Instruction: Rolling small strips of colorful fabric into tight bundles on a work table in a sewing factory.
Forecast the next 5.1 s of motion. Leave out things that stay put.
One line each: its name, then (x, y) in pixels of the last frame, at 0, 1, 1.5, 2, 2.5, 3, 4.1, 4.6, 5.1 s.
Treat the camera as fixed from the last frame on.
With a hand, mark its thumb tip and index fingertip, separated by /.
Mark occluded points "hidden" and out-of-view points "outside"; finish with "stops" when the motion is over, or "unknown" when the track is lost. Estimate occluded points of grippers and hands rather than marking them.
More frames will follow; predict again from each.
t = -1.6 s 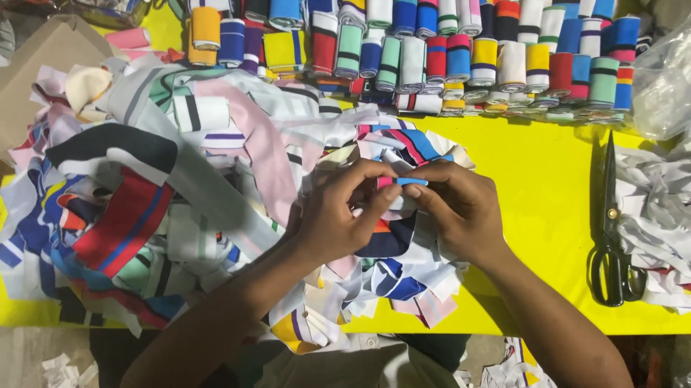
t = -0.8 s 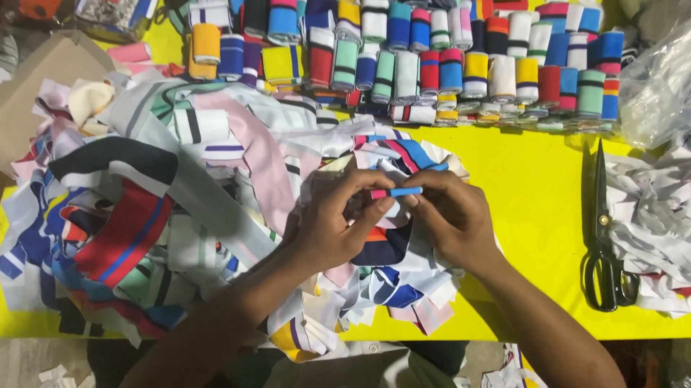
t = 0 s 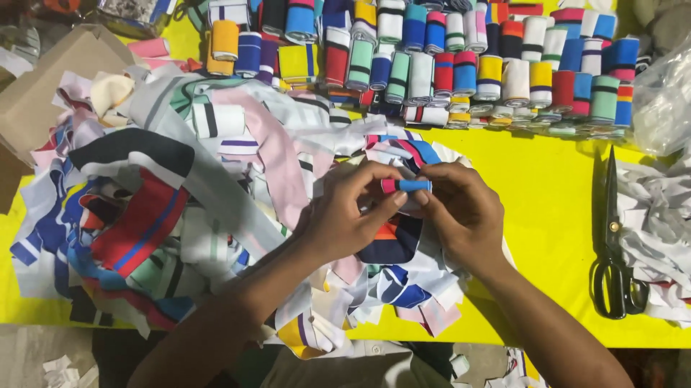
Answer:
blue, pink and black striped fabric strip: (406, 185) (437, 153) (403, 183) (408, 183) (410, 189) (407, 183) (408, 176) (410, 186) (408, 178)
left hand: (406, 190)/(406, 173) (396, 208)/(406, 187) (399, 192)/(402, 172) (400, 188)/(405, 174) (395, 193)/(402, 181) (403, 191)/(405, 171) (398, 182)/(403, 168) (382, 177)/(402, 177) (401, 184)/(401, 170)
right hand: (418, 195)/(421, 168) (470, 158)/(470, 141) (421, 194)/(416, 177) (421, 194)/(417, 176) (424, 193)/(418, 177) (420, 194)/(417, 172) (419, 188)/(414, 168) (431, 187)/(420, 172) (420, 185)/(414, 160)

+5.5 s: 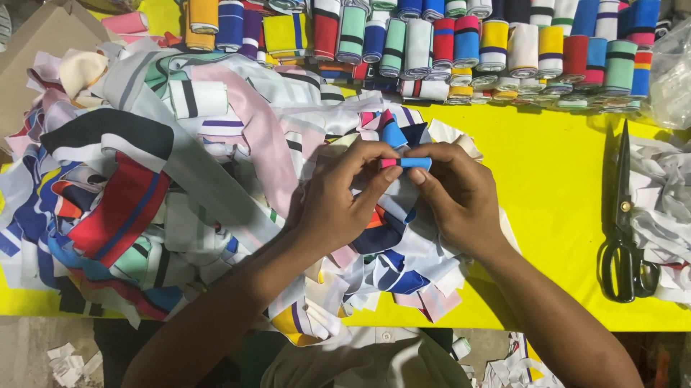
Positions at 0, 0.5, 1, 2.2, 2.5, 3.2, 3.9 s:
left hand: (392, 168)/(395, 154) (381, 169)/(395, 153) (393, 173)/(397, 145) (388, 172)/(400, 152) (398, 180)/(400, 140) (390, 169)/(397, 155) (391, 176)/(396, 147)
right hand: (416, 173)/(409, 149) (416, 175)/(408, 154) (429, 173)/(412, 153) (422, 174)/(414, 154) (434, 174)/(419, 155) (416, 174)/(409, 146) (418, 172)/(410, 152)

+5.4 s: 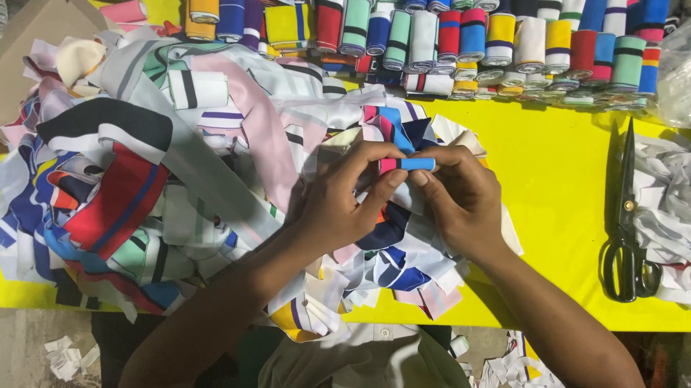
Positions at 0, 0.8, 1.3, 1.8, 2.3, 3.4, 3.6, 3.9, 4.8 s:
left hand: (399, 174)/(405, 155) (395, 169)/(405, 149) (371, 158)/(399, 142) (400, 169)/(401, 149) (414, 188)/(400, 134) (396, 173)/(400, 147) (398, 170)/(402, 152) (410, 182)/(403, 128) (390, 174)/(404, 156)

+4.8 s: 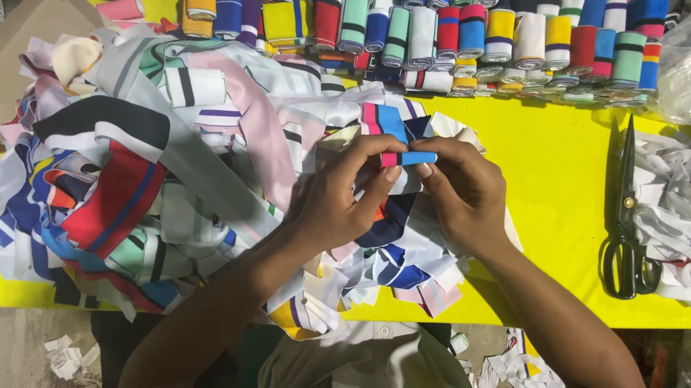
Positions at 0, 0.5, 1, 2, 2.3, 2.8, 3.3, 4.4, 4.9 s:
blue, pink and black striped fabric strip: (408, 158) (401, 159) (401, 159) (400, 158) (406, 157) (407, 162) (392, 171) (396, 156) (404, 156)
left hand: (389, 170)/(402, 152) (392, 172)/(399, 138) (398, 169)/(399, 147) (395, 165)/(398, 142) (390, 164)/(401, 144) (374, 164)/(401, 138) (409, 185)/(395, 141) (392, 165)/(393, 142) (394, 171)/(399, 147)
right hand: (426, 169)/(419, 147) (425, 175)/(416, 155) (422, 169)/(413, 144) (414, 170)/(408, 143) (422, 171)/(416, 147) (437, 172)/(427, 155) (410, 183)/(402, 157) (408, 175)/(414, 118) (419, 170)/(414, 150)

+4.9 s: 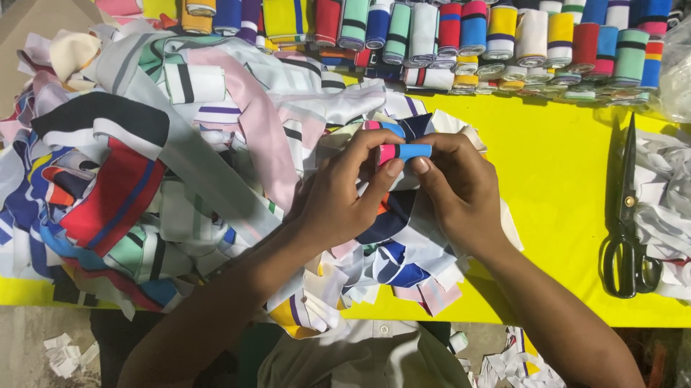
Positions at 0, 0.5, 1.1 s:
left hand: (394, 166)/(399, 142) (379, 157)/(404, 137) (397, 168)/(402, 142)

